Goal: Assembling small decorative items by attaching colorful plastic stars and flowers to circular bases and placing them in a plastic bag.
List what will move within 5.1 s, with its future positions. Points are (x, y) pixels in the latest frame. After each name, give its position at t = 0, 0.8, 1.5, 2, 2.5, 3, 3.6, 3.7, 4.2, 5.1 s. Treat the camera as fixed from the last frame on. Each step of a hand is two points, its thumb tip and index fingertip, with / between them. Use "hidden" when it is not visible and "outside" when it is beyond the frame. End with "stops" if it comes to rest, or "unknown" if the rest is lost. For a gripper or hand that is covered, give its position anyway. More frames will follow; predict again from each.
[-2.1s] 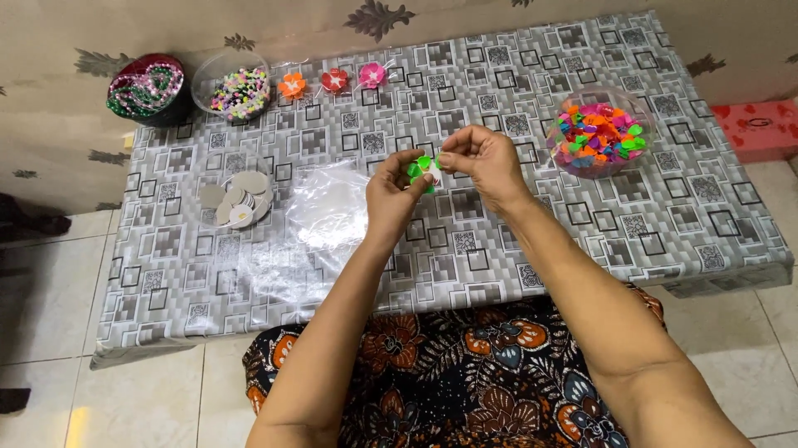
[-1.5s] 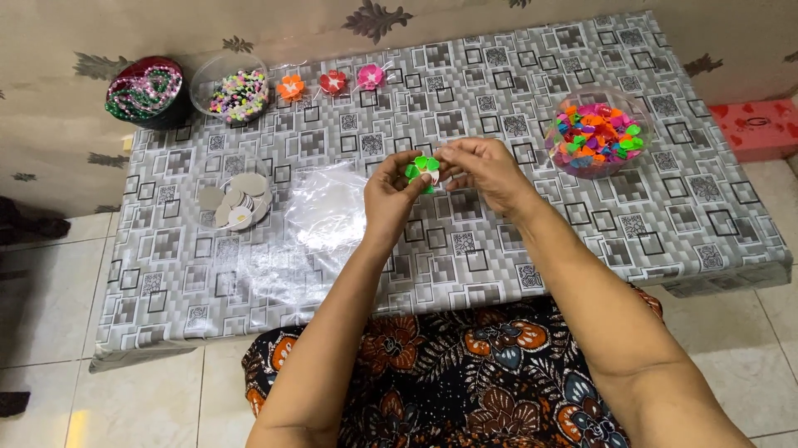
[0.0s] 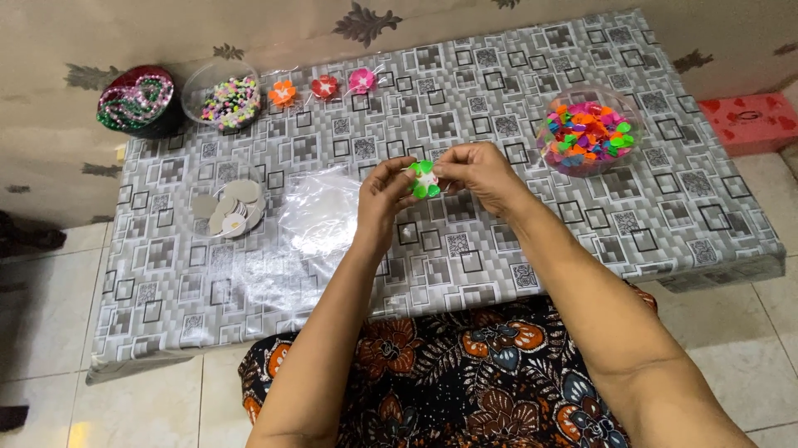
green plastic petal: hidden hidden hidden (480, 136) (437, 162) (443, 159) hidden hidden hidden hidden
green plastic petal: (622, 143) (622, 143) (622, 143) (622, 143) (622, 143) (622, 143) (622, 143) (622, 143) (561, 147) (442, 153)
left hand: (412, 168)/(411, 158) (417, 181)/(412, 163) (419, 178)/(412, 163) (418, 177)/(410, 161) (421, 180)/(413, 166) (425, 179)/(419, 168) (414, 169)/(422, 169) (414, 170)/(421, 169) (398, 161)/(421, 170) (417, 181)/(413, 163)
right hand: (433, 169)/(434, 168) (603, 116)/(600, 110) (577, 114)/(575, 107) (492, 129)/(483, 120) (439, 160)/(437, 147) (444, 155)/(445, 146) (622, 106)/(619, 102) (618, 128)/(620, 120) (624, 138)/(614, 132) (446, 151)/(443, 142)

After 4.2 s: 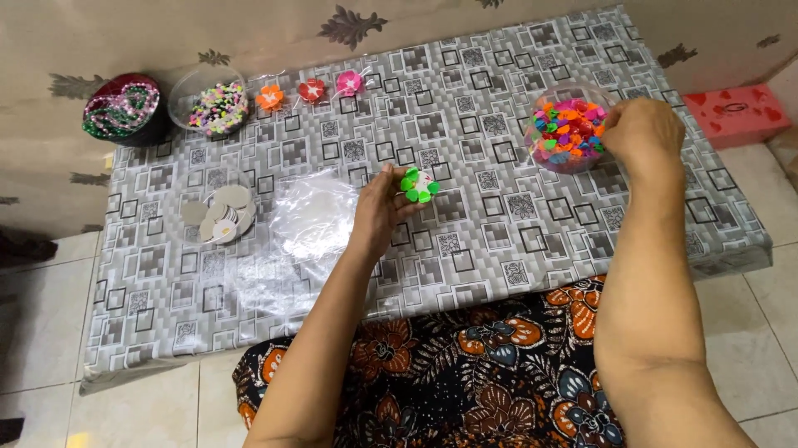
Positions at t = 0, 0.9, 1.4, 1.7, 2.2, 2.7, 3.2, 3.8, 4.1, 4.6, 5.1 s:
green plastic flower on round white base: (419, 184) (407, 181) (406, 181) (407, 181) (401, 177) (394, 174) (395, 175) (396, 176) (417, 196) stops
green plastic petal: (547, 146) (431, 157) (417, 171) (415, 168) (408, 169) hidden hidden hidden hidden hidden hidden
left hand: (388, 165)/(411, 173) (407, 185)/(403, 166) (407, 183)/(400, 166) (409, 182)/(402, 166) (402, 176)/(395, 162) (396, 172)/(388, 159) (399, 173)/(390, 161) (401, 175)/(392, 159) (419, 199)/(413, 169) (416, 193)/(406, 164) (417, 194)/(406, 165)
right hand: (614, 136)/(604, 130) (435, 154)/(432, 145) (417, 164)/(418, 151) (416, 163)/(417, 149) (420, 152)/(416, 156) (409, 177)/(408, 172) (411, 177)/(409, 173) (410, 181)/(409, 172) (414, 180)/(412, 172) (418, 177)/(419, 176) (419, 178)/(420, 176)

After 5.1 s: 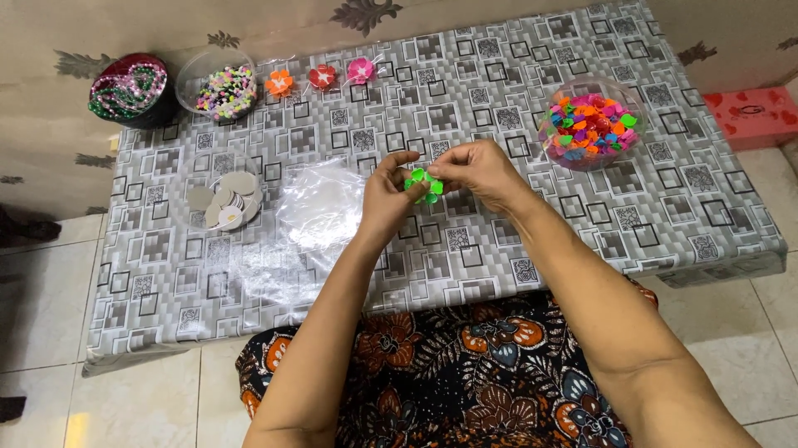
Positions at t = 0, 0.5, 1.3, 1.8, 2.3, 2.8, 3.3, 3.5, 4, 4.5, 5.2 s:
left hand: (427, 186)/(417, 156) (425, 189)/(414, 147) (427, 180)/(414, 147) (427, 181)/(416, 150) (426, 186)/(402, 140) (422, 180)/(407, 145) (424, 182)/(411, 149) (424, 180)/(411, 148) (427, 189)/(420, 149) (425, 176)/(407, 143) (428, 182)/(414, 149)

